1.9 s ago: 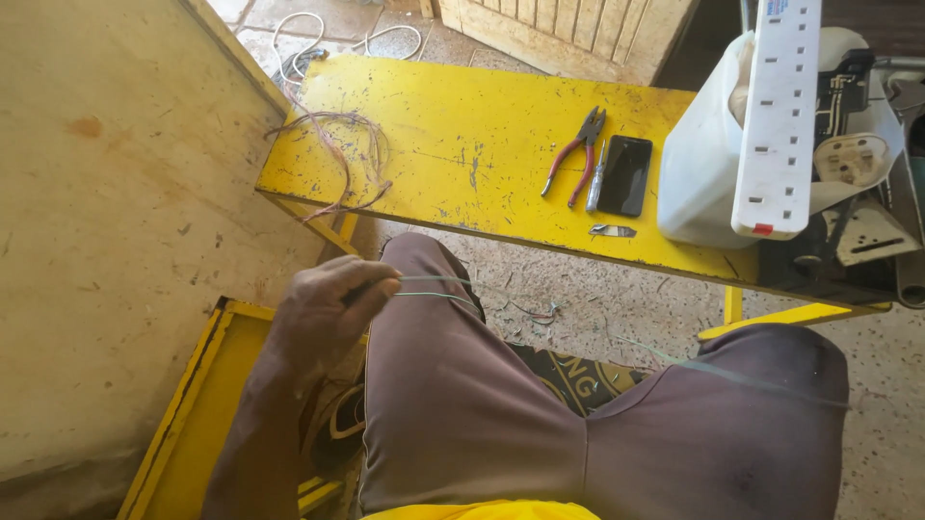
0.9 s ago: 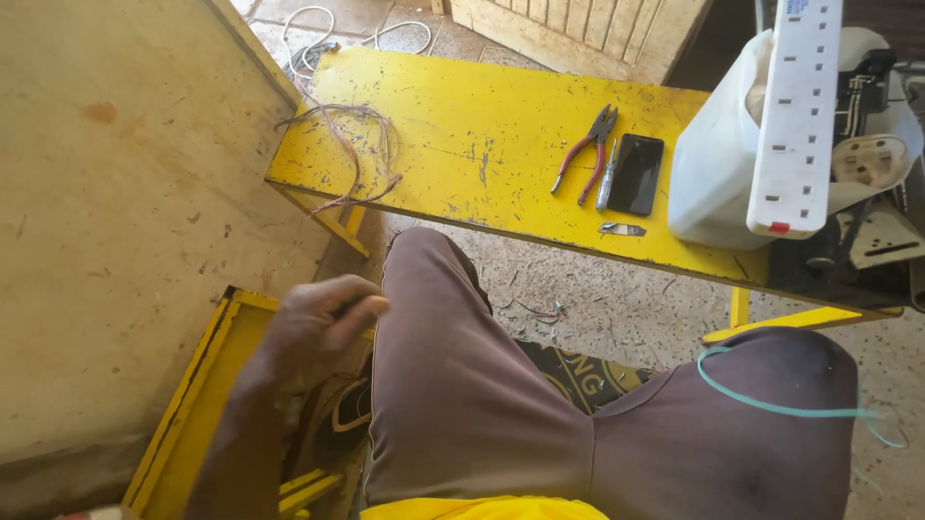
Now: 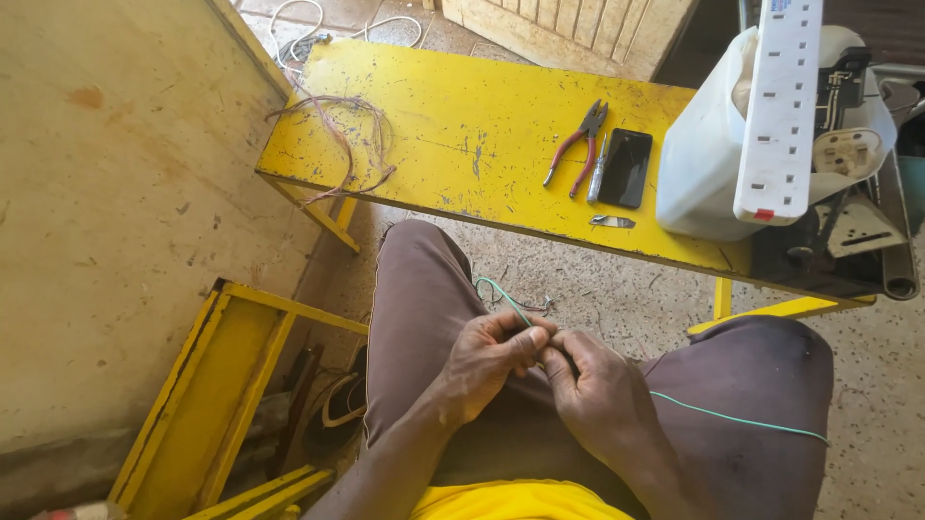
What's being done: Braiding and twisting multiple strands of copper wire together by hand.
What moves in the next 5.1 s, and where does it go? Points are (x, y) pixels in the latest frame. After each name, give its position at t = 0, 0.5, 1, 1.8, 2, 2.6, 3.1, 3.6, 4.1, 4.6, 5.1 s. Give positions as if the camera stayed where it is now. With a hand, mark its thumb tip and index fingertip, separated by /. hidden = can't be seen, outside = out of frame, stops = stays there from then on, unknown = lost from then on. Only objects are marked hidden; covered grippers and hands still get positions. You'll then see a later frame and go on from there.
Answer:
thin green insulated wire: (541, 339) (525, 331) (558, 361) (497, 328) (483, 347) (510, 375) (568, 418) (577, 396) (542, 371) (557, 370) (558, 364)
left hand: (542, 337)/(552, 330) (523, 299)/(502, 330) (542, 354)/(554, 336) (425, 300)/(441, 284) (397, 339)/(423, 330) (490, 276)/(512, 276) (577, 379)/(561, 369) (561, 389)/(557, 386) (533, 313)/(550, 300) (554, 329)/(556, 309) (562, 326)/(566, 329)
right hand: (545, 352)/(544, 359) (532, 346)/(527, 351) (565, 348)/(556, 358) (591, 288)/(579, 291) (547, 274)/(537, 289) (516, 400)/(497, 390) (550, 389)/(554, 397) (608, 306)/(574, 317) (540, 364)/(544, 372) (561, 327)/(558, 319) (594, 268)/(583, 281)

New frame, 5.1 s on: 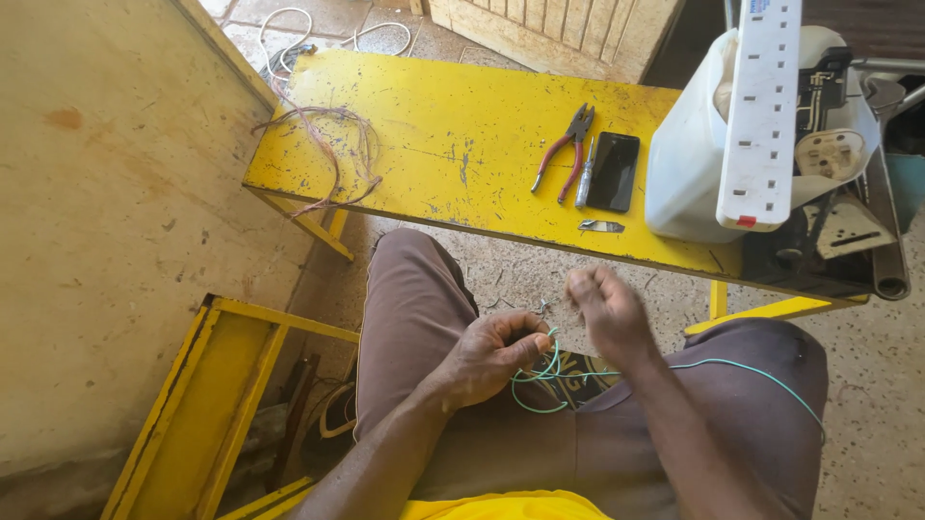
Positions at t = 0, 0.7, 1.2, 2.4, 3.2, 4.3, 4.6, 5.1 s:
small metal blade: (601, 225) (594, 248) (553, 297) (531, 303) (535, 306) (536, 302) (558, 306) (537, 294)
left hand: (548, 337)/(553, 340) (524, 305)/(529, 311) (519, 306)/(527, 306) (518, 316)/(527, 306) (518, 312)/(527, 304) (510, 317)/(527, 300) (507, 313)/(524, 297) (506, 310)/(522, 293)
right hand: (580, 278)/(570, 290) (592, 259)/(596, 233) (558, 302)/(547, 282) (530, 312)/(537, 297) (530, 314)/(534, 308) (550, 309)/(554, 302) (561, 302)/(568, 293) (546, 299)/(530, 312)

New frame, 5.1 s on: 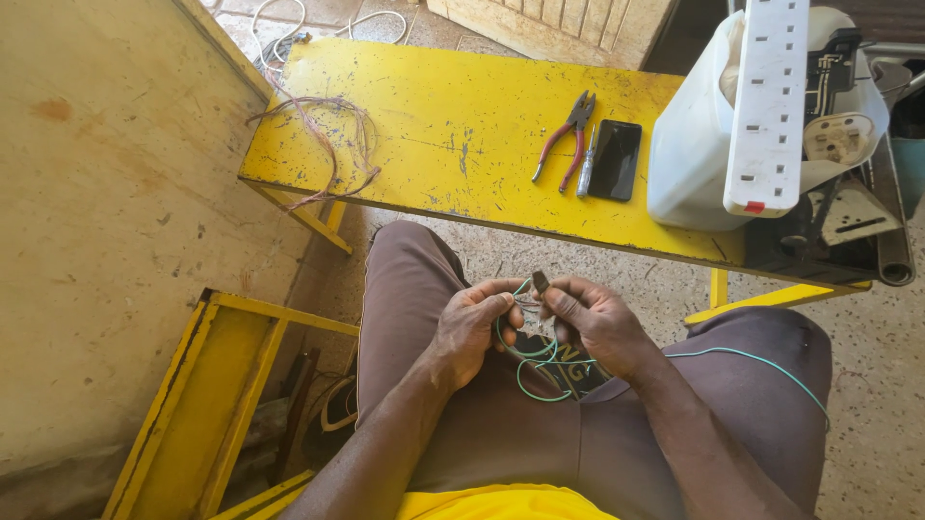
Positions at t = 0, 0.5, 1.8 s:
small metal blade: (541, 283) (528, 298) (526, 302)
right hand: (550, 288)/(533, 301) (536, 294)/(523, 314) (532, 303)/(525, 322)

